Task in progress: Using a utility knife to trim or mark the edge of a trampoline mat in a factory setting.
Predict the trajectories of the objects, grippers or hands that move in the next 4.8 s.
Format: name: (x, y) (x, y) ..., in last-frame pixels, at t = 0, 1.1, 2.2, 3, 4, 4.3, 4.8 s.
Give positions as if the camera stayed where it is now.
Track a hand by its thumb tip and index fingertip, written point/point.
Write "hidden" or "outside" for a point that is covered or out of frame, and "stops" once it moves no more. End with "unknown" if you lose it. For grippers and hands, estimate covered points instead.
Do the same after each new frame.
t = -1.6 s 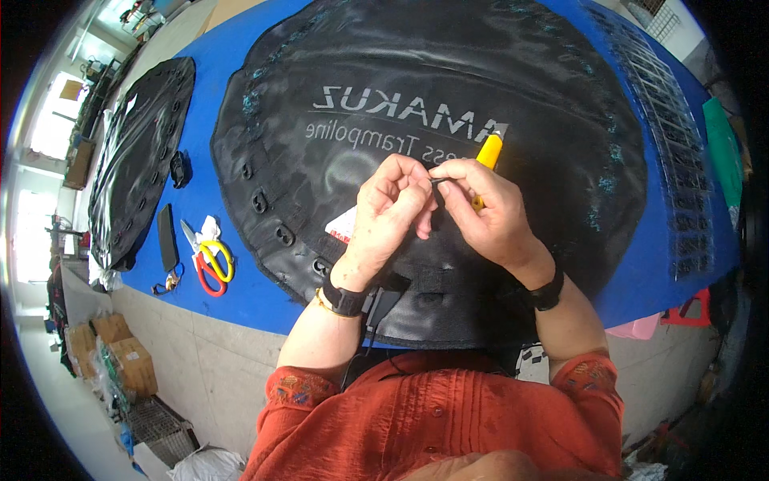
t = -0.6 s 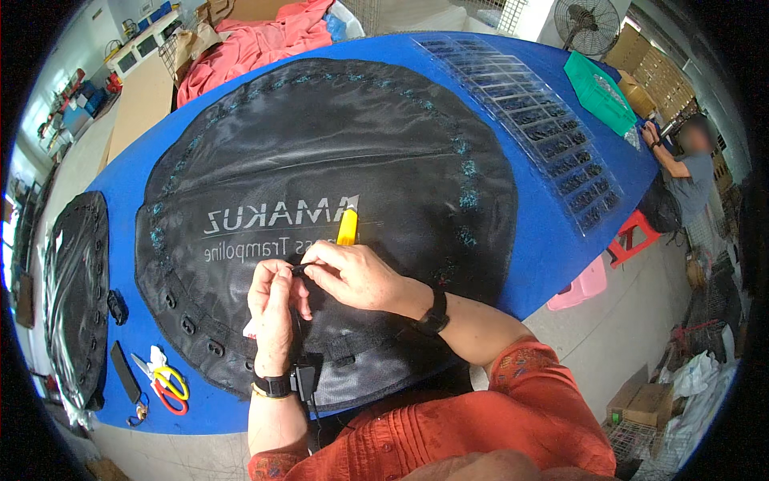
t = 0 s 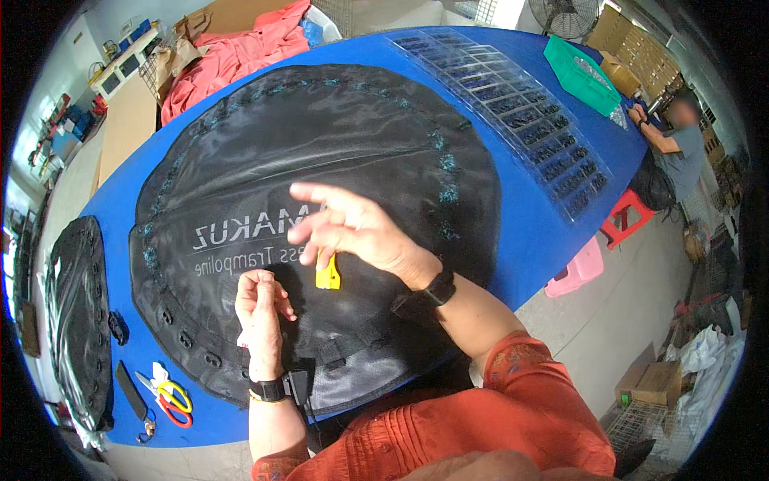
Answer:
right hand: (317, 230)/(301, 186) (411, 143)/(419, 128) (455, 165)/(460, 153) (473, 134)/(473, 133) (380, 271)/(375, 259) (402, 293)/(397, 283) (415, 317)/(405, 291)

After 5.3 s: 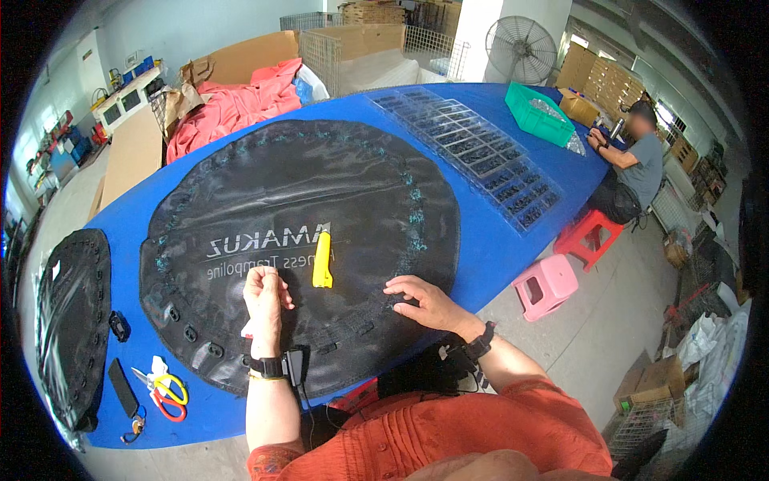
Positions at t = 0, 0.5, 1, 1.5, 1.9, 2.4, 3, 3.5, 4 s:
left hand: (270, 266)/(274, 272) (272, 264)/(275, 270) (270, 262)/(273, 267) (268, 258)/(271, 265) (271, 259)/(275, 265) (280, 261)/(283, 266) (272, 271)/(276, 274) (259, 288)/(261, 296) (254, 291)/(256, 298)
right hand: (396, 309)/(385, 292) (395, 304)/(388, 291) (392, 301)/(387, 291) (391, 298)/(386, 291) (398, 296)/(392, 289) (407, 294)/(402, 281) (406, 306)/(400, 288) (445, 302)/(440, 286) (442, 309)/(436, 292)

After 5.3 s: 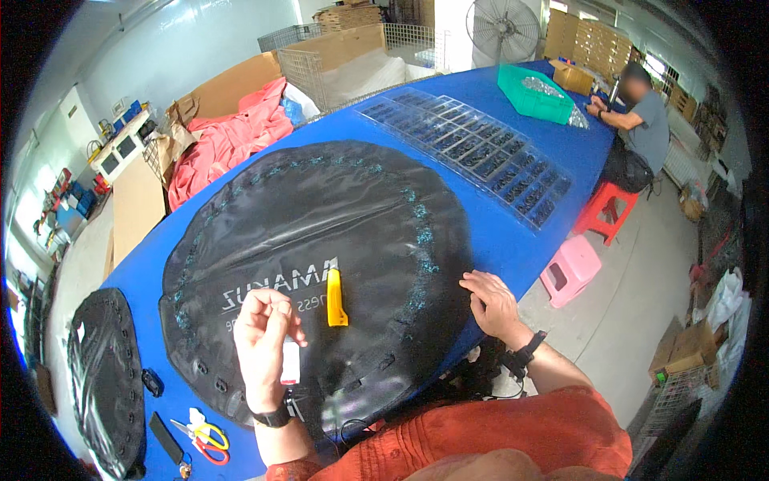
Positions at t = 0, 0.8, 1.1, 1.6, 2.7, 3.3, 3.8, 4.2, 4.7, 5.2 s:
left hand: (282, 305)/(283, 308) (223, 472)/(233, 473) outside/(227, 480) outside outside outside outside (150, 458)/(148, 443) outside (161, 445)/(181, 440)
right hand: (474, 295)/(465, 283) (488, 289)/(475, 277) (490, 287)/(477, 275) (490, 287)/(476, 276) (486, 289)/(474, 277) (486, 290)/(473, 278) (485, 290)/(473, 277) (486, 288)/(472, 276) (496, 280)/(482, 271) (495, 282)/(481, 271)

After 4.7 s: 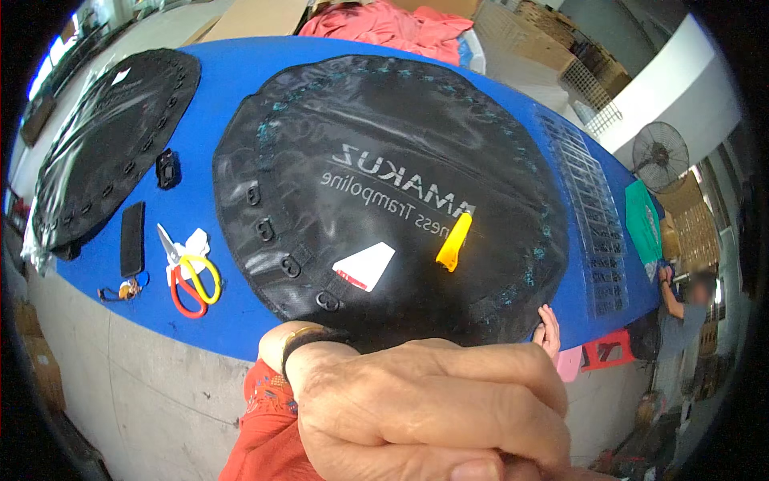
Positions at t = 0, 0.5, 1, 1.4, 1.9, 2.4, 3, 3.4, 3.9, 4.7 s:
left hand: outside/(544, 458) (464, 385)/(424, 358) outside (472, 457)/(461, 435) (384, 315)/(376, 318) (350, 330)/(349, 307) (352, 330)/(363, 299) (344, 337)/(361, 311) (352, 336)/(366, 319) (383, 347)/(399, 330)
right hand: (543, 326)/(540, 311) (543, 327)/(540, 311) (539, 328)/(538, 311) (537, 326)/(536, 311) (534, 322)/(535, 307) (536, 317)/(537, 301) (536, 315)/(537, 299) (537, 317)/(538, 301) (538, 319)/(538, 304) (513, 325)/(517, 307)

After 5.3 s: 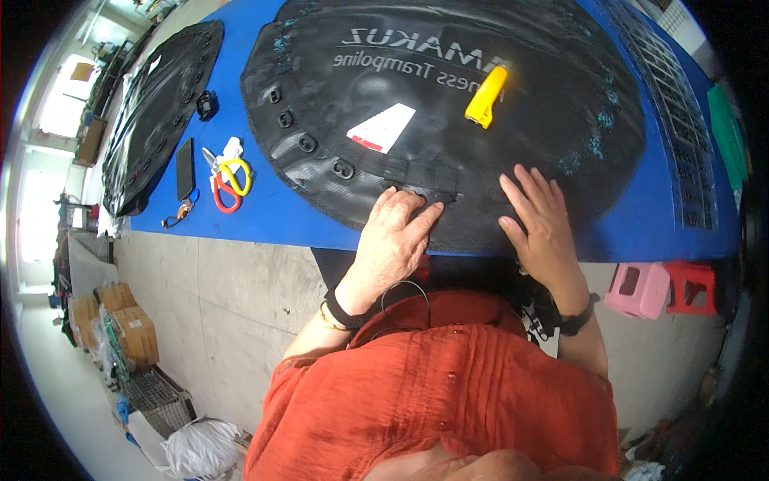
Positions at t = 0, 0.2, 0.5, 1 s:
left hand: (423, 230)/(440, 205) (426, 225)/(435, 195) (415, 221)/(416, 191) (413, 201)/(417, 185)

